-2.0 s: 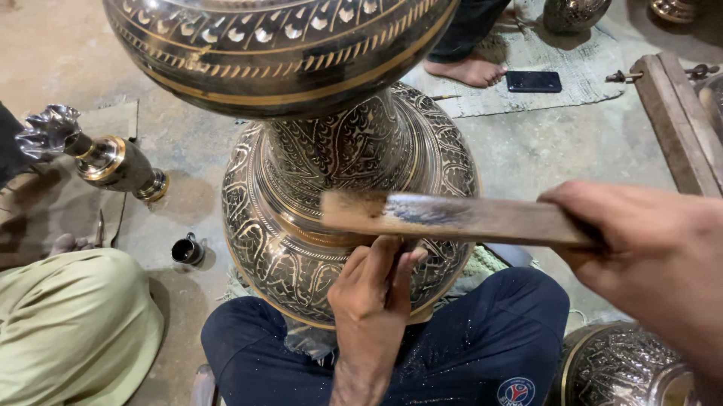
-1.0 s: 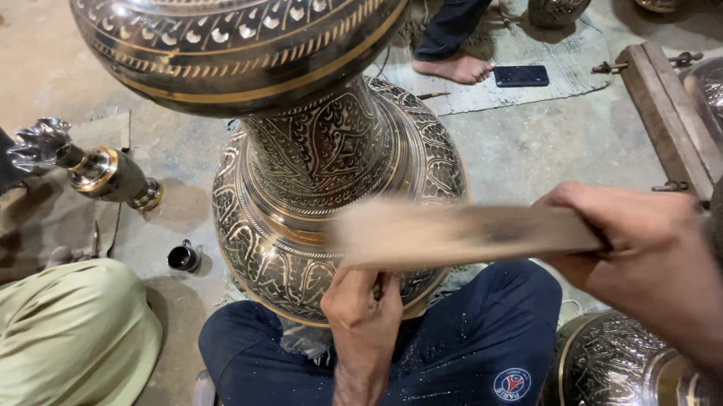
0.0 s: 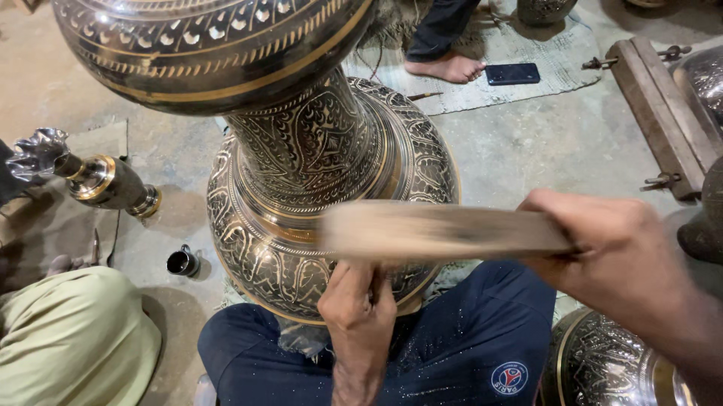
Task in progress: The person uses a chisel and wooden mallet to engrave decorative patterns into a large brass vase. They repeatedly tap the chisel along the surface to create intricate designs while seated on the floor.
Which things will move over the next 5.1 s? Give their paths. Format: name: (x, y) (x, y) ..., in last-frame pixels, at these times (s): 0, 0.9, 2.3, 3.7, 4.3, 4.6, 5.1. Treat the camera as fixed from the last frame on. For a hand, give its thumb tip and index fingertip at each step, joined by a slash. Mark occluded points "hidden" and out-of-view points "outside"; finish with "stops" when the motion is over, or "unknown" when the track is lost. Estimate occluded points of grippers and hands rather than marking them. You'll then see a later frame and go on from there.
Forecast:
flat wooden mallet stick: (450, 231) (444, 263) (485, 281) (474, 265) (469, 269) (482, 270) hidden
small metal chisel: (372, 291) hidden hidden hidden hidden hidden (169, 237)
left hand: (380, 269)/(379, 261) (388, 277)/(381, 274) (388, 275)/(396, 249) (399, 282)/(412, 267) (415, 298)/(417, 272) (394, 300)/(405, 285) (185, 239)/(169, 226)
right hand: (517, 247)/(523, 228) (515, 258)/(511, 242) (517, 266)/(516, 258) (518, 274)/(523, 265) (509, 280)/(523, 266) (517, 294)/(522, 275) (495, 323)/(491, 306)

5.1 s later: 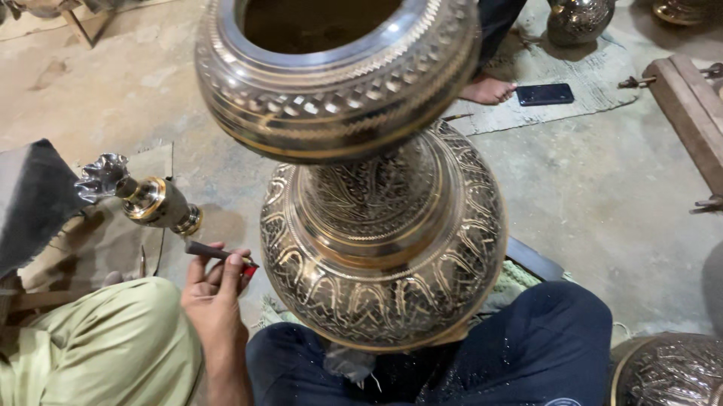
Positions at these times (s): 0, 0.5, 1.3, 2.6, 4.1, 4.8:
large engraved brass vase: (364, 169) (374, 173) (391, 182) (389, 178) (350, 160) (350, 160)
flat wooden mallet stick: hidden hidden hidden hidden (496, 361) (375, 229)
small metal chisel: (219, 255) (256, 214) hidden (259, 267) (277, 253) (281, 261)
left hand: (234, 257)/(219, 244) (241, 204)/(268, 211) (249, 254)/(287, 243) (242, 260)/(276, 244) (288, 264)/(266, 234) (298, 260)/(263, 237)
right hand: (535, 353)/(529, 335) (514, 259)/(491, 252) (513, 210)/(490, 206) (511, 237)/(491, 225) (572, 362)/(562, 320) (464, 264)/(414, 188)

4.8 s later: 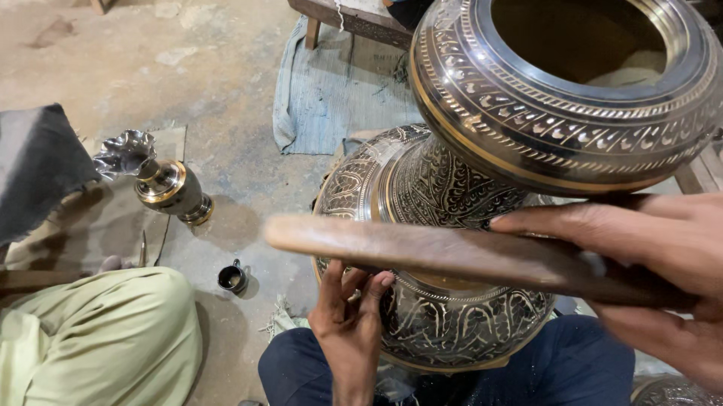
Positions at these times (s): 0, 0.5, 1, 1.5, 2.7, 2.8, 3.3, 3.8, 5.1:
flat wooden mallet stick: (480, 257) (463, 263) (447, 250) (431, 248) (430, 233) (452, 253) (449, 265) (443, 245) (468, 241)
small metal chisel: (361, 274) (355, 288) (360, 271) (361, 266) (379, 265) (384, 271) (384, 281) (388, 279) (375, 274)
left hand: (379, 275)/(345, 246) (373, 271)/(345, 246) (380, 272)/(343, 249) (382, 275)/(352, 249) (389, 284)/(376, 247) (388, 280)/(382, 253) (394, 291)/(394, 267) (393, 299)/(394, 261) (381, 293)/(374, 249)
right hand: (586, 306)/(532, 223) (549, 303)/(476, 210) (532, 293)/(461, 214) (530, 287)/(468, 207) (567, 288)/(523, 224) (566, 289)/(516, 227) (581, 308)/(552, 245) (574, 308)/(542, 262) (556, 336)/(535, 299)

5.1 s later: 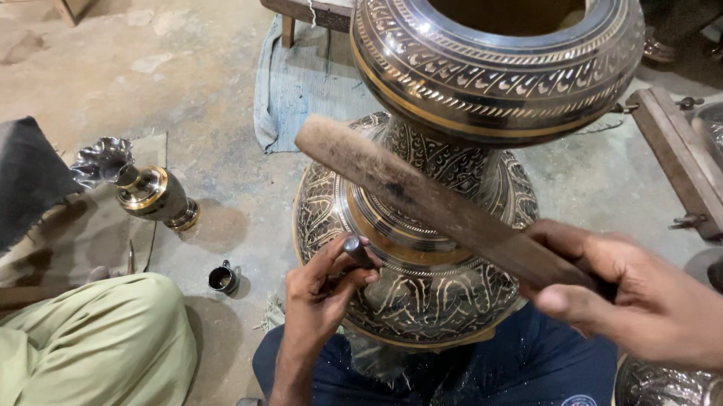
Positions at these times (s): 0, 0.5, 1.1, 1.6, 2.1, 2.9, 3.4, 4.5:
flat wooden mallet stick: (446, 211) (416, 232) (432, 247) (426, 244) (418, 265) (405, 279) (401, 291) (344, 314)
small metal chisel: (359, 254) (366, 257) (370, 261) (369, 268) hidden hidden hidden hidden
left hand: (368, 272)/(356, 229) (374, 275)/(375, 256) (377, 277)/(375, 256) (371, 282)/(376, 267) (371, 286)/(375, 275) (355, 297)/(358, 280) (355, 302)/(361, 287) (362, 312)/(375, 297)
right hand: (535, 291)/(515, 261) (511, 298)/(493, 237) (515, 299)/(503, 248) (521, 306)/(503, 253) (514, 309)/(506, 258) (515, 309)/(495, 254) (514, 317)/(490, 256) (478, 308)/(453, 270)

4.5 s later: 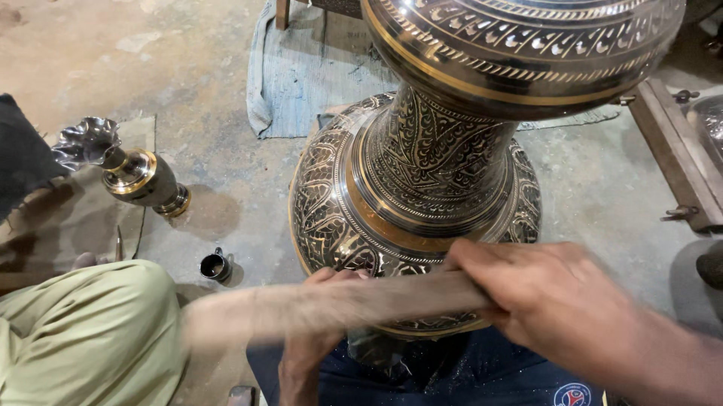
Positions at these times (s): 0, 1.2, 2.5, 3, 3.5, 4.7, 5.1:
flat wooden mallet stick: (345, 306) (330, 315) (319, 343) (416, 260) (442, 241) (432, 239) (437, 247)
small metal chisel: hidden hidden (333, 304) hidden hidden (384, 291) (387, 297)
left hand: (361, 305)/(375, 289) (355, 304)/(359, 288) (350, 332)/(342, 298) (372, 278)/(345, 254) (390, 266)/(363, 250) (407, 268)/(388, 242) (413, 267)/(402, 254)
right hand: (483, 302)/(458, 263) (481, 308)/(456, 269) (466, 301)/(452, 280) (538, 318)/(527, 257) (555, 250)/(549, 200) (553, 242)/(531, 193) (574, 242)/(555, 196)

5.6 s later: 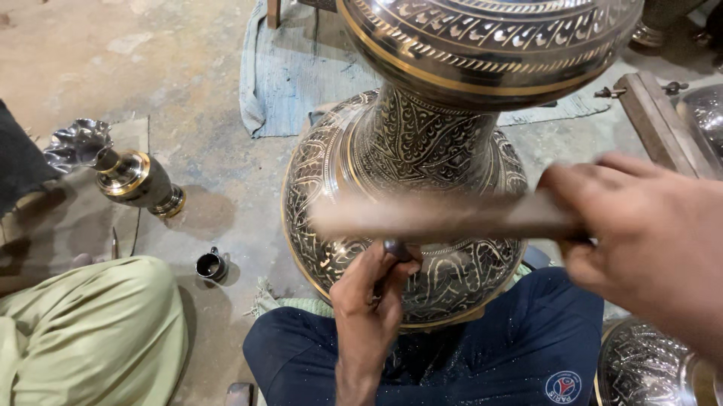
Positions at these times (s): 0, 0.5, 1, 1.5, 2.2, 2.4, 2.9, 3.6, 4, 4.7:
flat wooden mallet stick: (452, 215) (480, 223) (471, 235) (489, 221) (483, 274) (479, 272) (456, 258) (454, 286) (462, 285) (458, 291)
small metal chisel: (394, 251) (386, 283) (390, 278) (414, 256) (403, 274) (400, 279) (392, 292) hidden hidden hidden
left hand: (404, 264)/(405, 246) (407, 266)/(408, 252) (415, 268)/(415, 255) (403, 280)/(410, 244) (407, 285)/(401, 249) (405, 288)/(404, 251) (412, 287)/(413, 278) (401, 296)/(401, 266) (396, 297)/(402, 287) (396, 292)/(403, 286)
right hand: (553, 232)/(554, 194) (575, 234)/(561, 199) (575, 245)/(570, 211) (563, 256)/(562, 224) (568, 255)/(567, 234) (571, 255)/(567, 232) (555, 254)/(553, 237) (551, 267)/(546, 246) (554, 287)/(552, 255) (557, 304)/(549, 261)

